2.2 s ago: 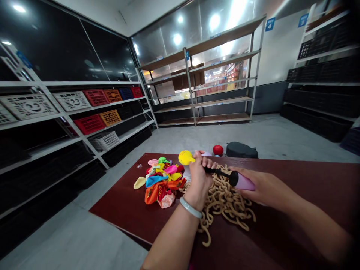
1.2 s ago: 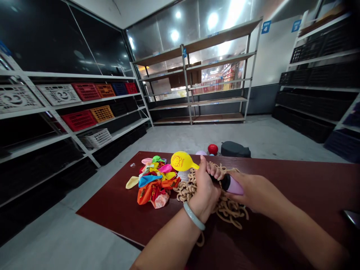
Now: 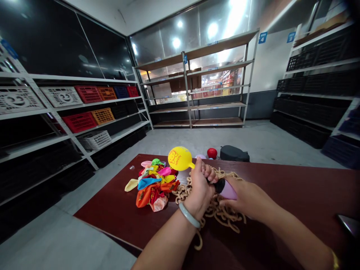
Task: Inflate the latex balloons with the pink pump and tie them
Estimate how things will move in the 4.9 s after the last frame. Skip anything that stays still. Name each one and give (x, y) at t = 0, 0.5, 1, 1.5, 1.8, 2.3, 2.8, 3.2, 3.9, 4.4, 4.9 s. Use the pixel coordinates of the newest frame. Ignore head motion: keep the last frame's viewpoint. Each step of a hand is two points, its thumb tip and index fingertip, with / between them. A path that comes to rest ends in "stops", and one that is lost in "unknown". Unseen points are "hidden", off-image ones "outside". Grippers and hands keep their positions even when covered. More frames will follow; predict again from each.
yellow Hello Kitty balloon: (180, 158) (162, 161) (178, 162) (150, 158) (173, 154) (163, 151) (165, 157) (177, 161) (165, 153) (174, 153) (155, 156)
pink hand pump: (227, 190) (243, 181) (234, 189) (237, 182) (239, 186) (234, 186) (236, 189) (233, 189) (237, 187) (233, 188) (242, 185)
left hand: (196, 156)/(202, 171) (183, 150)/(187, 165) (204, 158)/(209, 175) (164, 149)/(178, 162) (203, 157)/(209, 172) (191, 151)/(195, 167) (194, 154)/(199, 169) (206, 158)/(210, 174) (194, 154)/(200, 169) (202, 156)/(205, 169) (183, 152)/(189, 164)
right hand: (223, 201)/(224, 186) (235, 184)/(239, 175) (224, 192)/(228, 181) (228, 186)/(233, 175) (227, 189)/(230, 179) (223, 189)/(227, 178) (226, 190)/(230, 181) (223, 192)/(228, 183) (227, 190)/(230, 180) (223, 191)/(228, 183) (233, 188)/(237, 179)

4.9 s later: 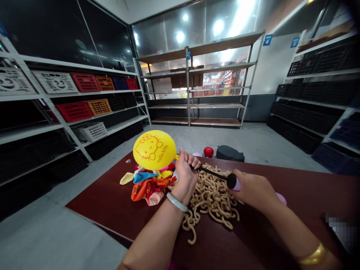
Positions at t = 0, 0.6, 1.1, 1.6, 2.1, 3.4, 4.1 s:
yellow Hello Kitty balloon: (154, 150) (168, 150) (154, 150) (172, 149) (160, 153) (178, 146) (153, 148)
pink hand pump: (237, 184) (230, 184) (239, 180) (234, 183) (246, 176) (237, 183) (242, 177)
left hand: (182, 148)/(188, 160) (199, 152)/(203, 166) (185, 147)/(189, 160) (201, 151)/(206, 166) (186, 149)/(189, 160) (203, 152)/(207, 165) (179, 143)/(182, 155)
right hand: (229, 186)/(234, 178) (219, 187)/(227, 178) (230, 183)/(237, 174) (223, 185)/(231, 176) (237, 181)/(242, 170) (224, 185)/(235, 174) (233, 179)/(239, 167)

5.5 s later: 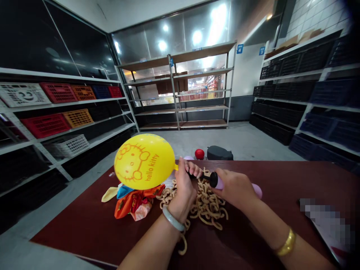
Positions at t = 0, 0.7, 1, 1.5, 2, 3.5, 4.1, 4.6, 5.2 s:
yellow Hello Kitty balloon: (145, 161) (126, 158) (137, 166) (150, 159) (125, 165) (160, 165) (121, 164) (160, 165) (125, 168)
pink hand pump: (221, 182) (223, 178) (223, 180) (218, 183) (224, 180) (219, 186) (225, 178) (220, 185) (226, 176)
left hand: (183, 157)/(187, 169) (161, 150)/(165, 163) (173, 154)/(178, 167) (185, 157)/(190, 171) (164, 151)/(168, 165) (193, 162)/(195, 173) (162, 150)/(165, 163) (191, 160)/(195, 172) (164, 154)/(171, 164)
right hand: (212, 186)/(217, 176) (215, 182)/(221, 174) (215, 184)/(218, 175) (208, 187)/(214, 177) (215, 184)/(219, 174) (210, 187)/(215, 180) (216, 182)/(222, 172) (210, 187)/(215, 178) (217, 177)/(218, 165)

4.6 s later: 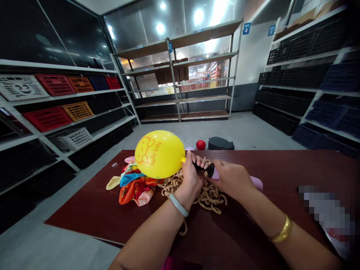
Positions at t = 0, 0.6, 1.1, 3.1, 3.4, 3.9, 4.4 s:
yellow Hello Kitty balloon: (160, 154) (124, 158) (145, 138) (216, 125) (200, 123) (196, 134) (213, 134)
pink hand pump: (219, 173) (226, 165) (245, 166) (259, 179) stops
left hand: (191, 150)/(195, 161) (163, 144)/(171, 153) (180, 142)/(182, 155) (213, 161)/(208, 169) (195, 147)/(193, 155) (196, 148)/(197, 155) (213, 157)/(212, 163)
right hand: (209, 175)/(215, 167) (217, 166)/(218, 154) (238, 168)/(245, 162) unknown

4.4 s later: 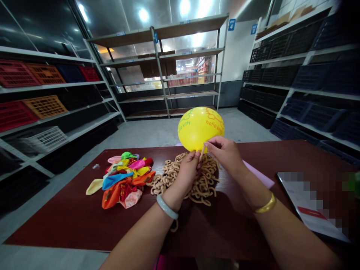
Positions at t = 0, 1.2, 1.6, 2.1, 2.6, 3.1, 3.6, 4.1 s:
yellow Hello Kitty balloon: (201, 129) (226, 119) (200, 122) (195, 126) (190, 131) (188, 127) (187, 127) (188, 123)
tan S-shaped hook: (202, 152) hidden (190, 151) (188, 169) (197, 164) (200, 158) stops
left hand: (201, 152)/(201, 158) (197, 155)/(191, 158) (191, 149)/(192, 157) (197, 154)/(197, 159) (198, 152)/(199, 158) (198, 154)/(200, 157) stops
right hand: (205, 144)/(206, 147) (198, 151)/(195, 145) (193, 157)/(193, 158) (197, 155)/(197, 153) (202, 150)/(203, 152) stops

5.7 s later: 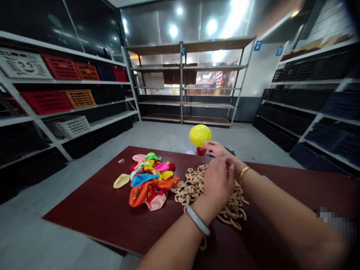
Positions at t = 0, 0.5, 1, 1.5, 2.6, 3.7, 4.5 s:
pink hand pump: (266, 178) (266, 178) (266, 178) (266, 178) (248, 185) (249, 185) (251, 185)
red uninflated balloon: (172, 167) (189, 166) (211, 164) (243, 163) (205, 156) (215, 161) (215, 157)
left hand: (232, 168)/(233, 161) (226, 165)/(229, 159) (215, 158)/(208, 147) (238, 167)/(236, 166) (203, 152)/(206, 152) (227, 160)/(229, 161) (225, 156)/(226, 157)

